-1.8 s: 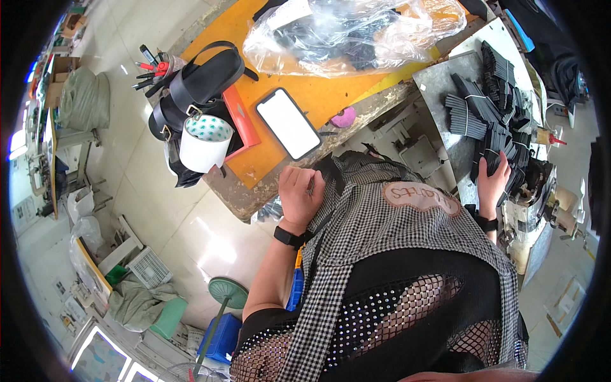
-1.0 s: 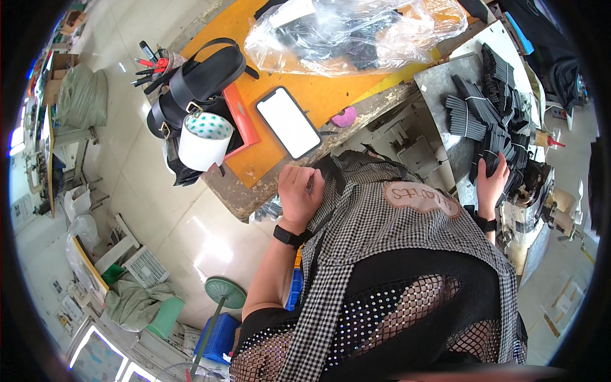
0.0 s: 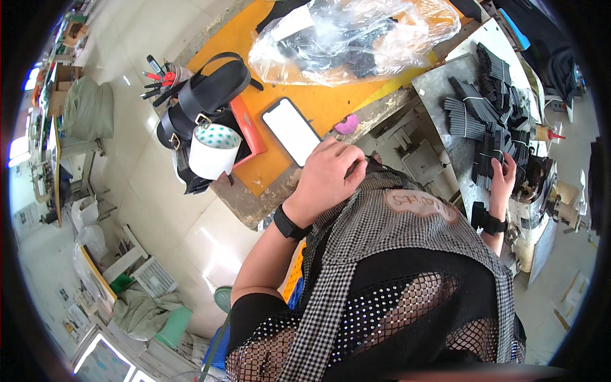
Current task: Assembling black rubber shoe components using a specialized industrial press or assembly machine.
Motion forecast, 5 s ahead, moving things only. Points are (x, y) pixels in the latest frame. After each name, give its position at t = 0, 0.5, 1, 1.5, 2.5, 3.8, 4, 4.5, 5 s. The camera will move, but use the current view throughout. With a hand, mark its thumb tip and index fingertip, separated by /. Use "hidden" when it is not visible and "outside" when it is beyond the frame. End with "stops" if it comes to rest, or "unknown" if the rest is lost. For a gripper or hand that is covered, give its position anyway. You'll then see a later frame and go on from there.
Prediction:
stack of black rubber strips: (493, 154) (491, 162) (506, 209) (512, 222) (498, 231) (493, 232) (491, 239) stops
stack of black rubber strips: (483, 155) (482, 163) (490, 203) (500, 214) (487, 213) (479, 211) (478, 217) stops
white rubber band: (488, 155) (490, 154) (498, 212) (506, 222) (493, 229) (501, 210) stops
left hand: (361, 162)/(358, 160) (428, 173)/(428, 156) (499, 217)/(503, 173) (511, 232)/(507, 214) (487, 235)/(489, 231) (490, 228)/(486, 228) (491, 231)/(486, 234) (493, 232)/(488, 238) (498, 235)/(487, 232)
right hand: (495, 160)/(505, 152) (478, 201)/(489, 178) (493, 229)/(509, 212) (510, 238)/(513, 225) (491, 238)/(504, 237) (487, 233)/(493, 234) (485, 238)/(489, 239) (483, 243)/(483, 238) (484, 243)/(487, 239)

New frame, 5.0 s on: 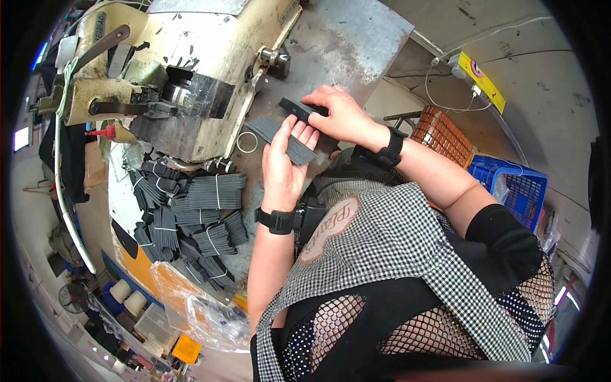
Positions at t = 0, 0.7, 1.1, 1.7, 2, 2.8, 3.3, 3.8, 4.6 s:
stack of black rubber strips: (282, 141) (282, 133) (259, 164) (285, 169) (285, 164) (289, 152) (284, 149) (306, 151) (301, 127)
left hand: (281, 121)/(294, 116) (281, 114)/(297, 111) (249, 146)/(276, 119) (283, 164)/(311, 132) (282, 149)/(307, 128) (278, 139)/(292, 129) (284, 152)/(265, 120) (295, 165)/(295, 137) (287, 133)/(278, 112)
right hand: (312, 116)/(306, 100) (324, 130)/(317, 100) (323, 119)/(318, 91) (302, 166)/(293, 185) (304, 159)/(294, 175) (304, 146)/(300, 169) (305, 159)/(300, 154) (322, 163)/(316, 136) (329, 129)/(343, 117)

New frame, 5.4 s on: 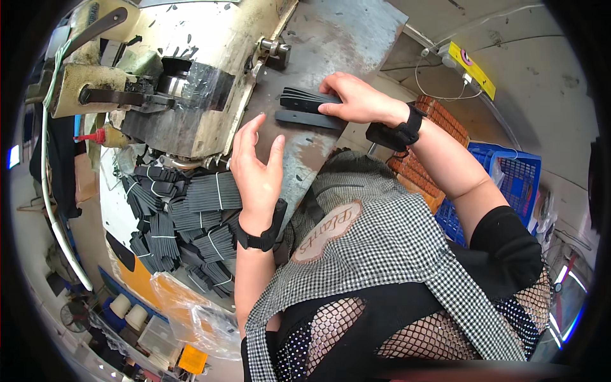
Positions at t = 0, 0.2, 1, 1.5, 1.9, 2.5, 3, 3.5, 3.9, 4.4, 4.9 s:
stack of black rubber strips: (308, 99) (329, 68) (355, 51) (366, 52) (375, 50) (408, 62) (422, 74) (436, 108) (433, 115) (415, 104) (433, 126)
left hand: (278, 139)/(261, 117) (300, 131)/(284, 107) (355, 72)/(326, 45) (351, 68)/(341, 50) (359, 70)/(350, 52) (416, 82)/(406, 81) (428, 88)/(420, 88) (430, 118)/(426, 106) (426, 129)/(426, 119) (428, 127)/(426, 140) (432, 135)/(426, 141)
right hand: (323, 107)/(324, 91) (343, 79)/(344, 61) (363, 62)/(353, 33) (374, 73)/(377, 36) (382, 62)/(388, 43) (401, 32)/(394, 36) (430, 65)/(421, 57) (430, 75)/(423, 78) (436, 150)/(456, 108) (416, 184)/(442, 150) (432, 182)/(444, 154)

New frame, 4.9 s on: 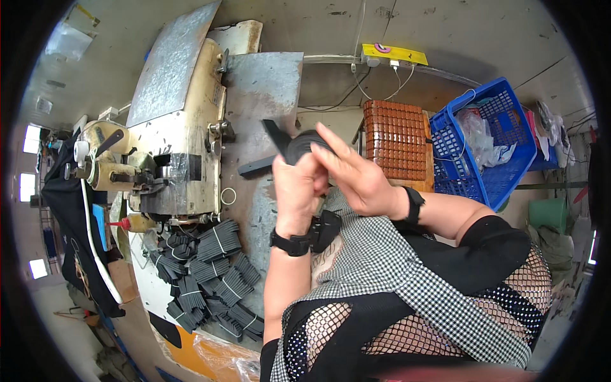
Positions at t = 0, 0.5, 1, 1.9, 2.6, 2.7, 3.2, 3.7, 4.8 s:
stack of black rubber strips: (303, 144) (316, 139) (369, 147) (325, 134) (336, 164) (333, 163) (312, 157) (321, 158) (288, 187)
left hand: (318, 149)/(313, 156) (332, 157)/(319, 142) (375, 151)/(374, 128) (311, 154)/(305, 123) (355, 154)/(352, 143) (351, 153)/(349, 144) (294, 181)/(294, 133) (327, 167)/(304, 138) (279, 207)/(265, 185)
right hand: (337, 181)/(314, 158) (327, 122)/(322, 113) (349, 178)/(331, 158) (326, 169)/(336, 170) (323, 193)/(319, 184) (318, 193)/(313, 183) (320, 185)/(326, 184) (320, 196)/(326, 192) (306, 223)/(321, 211)

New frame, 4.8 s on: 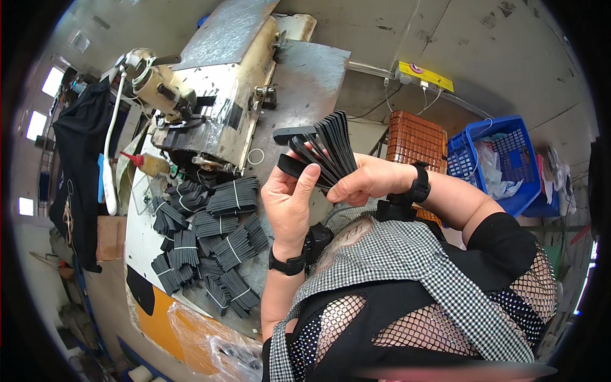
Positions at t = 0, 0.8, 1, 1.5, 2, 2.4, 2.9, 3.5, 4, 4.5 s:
stack of black rubber strips: (327, 155) (327, 187) (329, 177) (341, 182) (251, 153) (237, 148) (231, 141) (219, 150) (219, 145) (215, 140)
left hand: (313, 169)/(305, 146) (275, 167)/(300, 170) (282, 171)/(304, 146) (350, 190)/(341, 164) (265, 144)/(254, 131) (226, 144)/(229, 134) (241, 164)/(222, 129) (159, 205)/(158, 188) (173, 177)/(166, 175) (209, 144)/(202, 126)
right hand: (330, 196)/(349, 189) (335, 221)/(347, 215) (336, 212)/(349, 208) (330, 210)/(320, 196) (279, 170)/(286, 169) (251, 138)/(276, 156) (241, 135)/(258, 156) (234, 143)/(248, 164) (234, 139)/(247, 162) (222, 132)/(236, 154)

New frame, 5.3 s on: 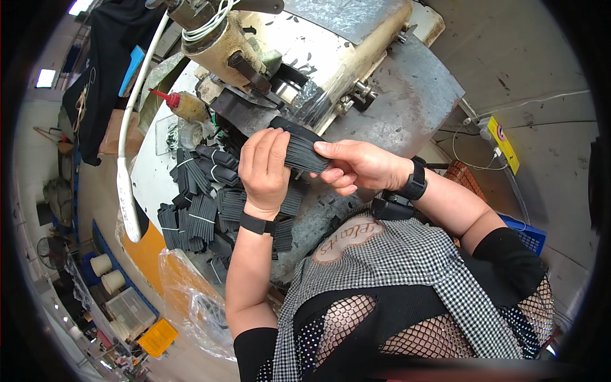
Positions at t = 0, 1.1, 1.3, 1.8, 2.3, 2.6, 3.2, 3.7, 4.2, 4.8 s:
stack of black rubber strips: (301, 148) (306, 157) (301, 152) (301, 148) (303, 142) (304, 141) (304, 136) stops
left hand: (276, 155)/(284, 134) (293, 162)/(301, 138) (282, 157)/(288, 133) (277, 150)/(287, 128) (280, 143)/(291, 120) (280, 141)/(293, 119) (279, 142)/(288, 121) (280, 140)/(289, 118) (278, 141)/(291, 118) (274, 145)/(282, 126)
right hand: (318, 142)/(319, 176) (316, 148)/(321, 179) (314, 146)/(319, 177) (315, 140)/(314, 176) (318, 133)/(317, 170) (319, 133)/(315, 171) (322, 129)/(317, 169) stops

